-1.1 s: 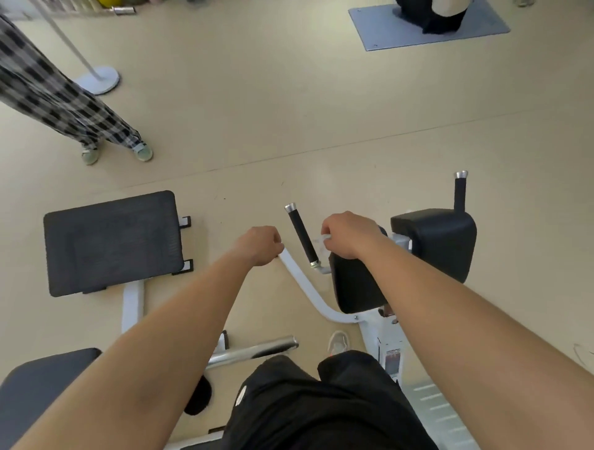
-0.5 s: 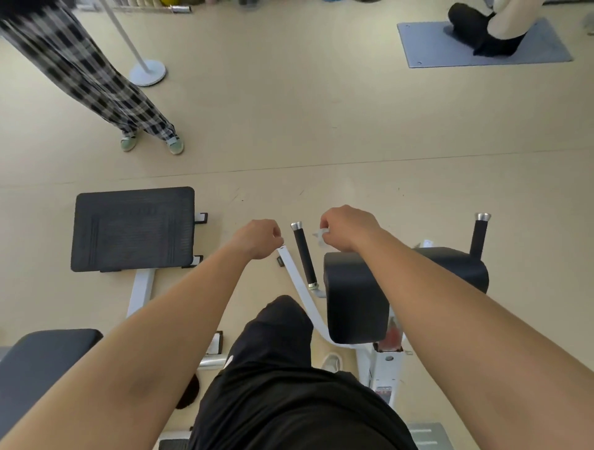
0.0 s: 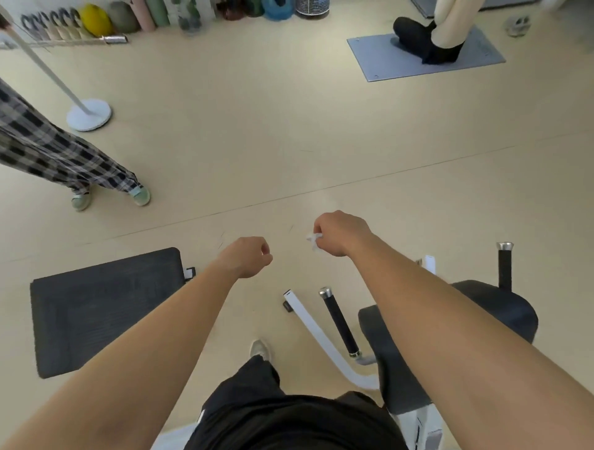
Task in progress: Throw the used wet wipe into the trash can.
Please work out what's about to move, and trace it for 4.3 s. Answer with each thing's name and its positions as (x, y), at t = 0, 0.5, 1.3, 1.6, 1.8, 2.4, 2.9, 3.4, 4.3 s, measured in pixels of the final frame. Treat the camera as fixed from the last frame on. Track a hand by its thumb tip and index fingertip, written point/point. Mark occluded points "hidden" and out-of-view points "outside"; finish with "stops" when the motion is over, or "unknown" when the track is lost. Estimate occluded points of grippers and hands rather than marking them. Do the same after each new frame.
crumpled white wet wipe: (315, 240) (268, 201) (358, 126) (404, 116) (437, 112) (535, 123) outside outside outside
left hand: (267, 254)/(266, 253) (221, 200)/(222, 200) (332, 111)/(331, 113) (381, 99)/(380, 102) (417, 90)/(416, 96) (528, 98)/(524, 104) outside outside outside
right hand: (320, 234)/(321, 240) (274, 198)/(272, 203) (365, 126)/(361, 130) (411, 115)/(408, 120) (444, 112)/(441, 116) (543, 123)/(535, 128) outside outside outside

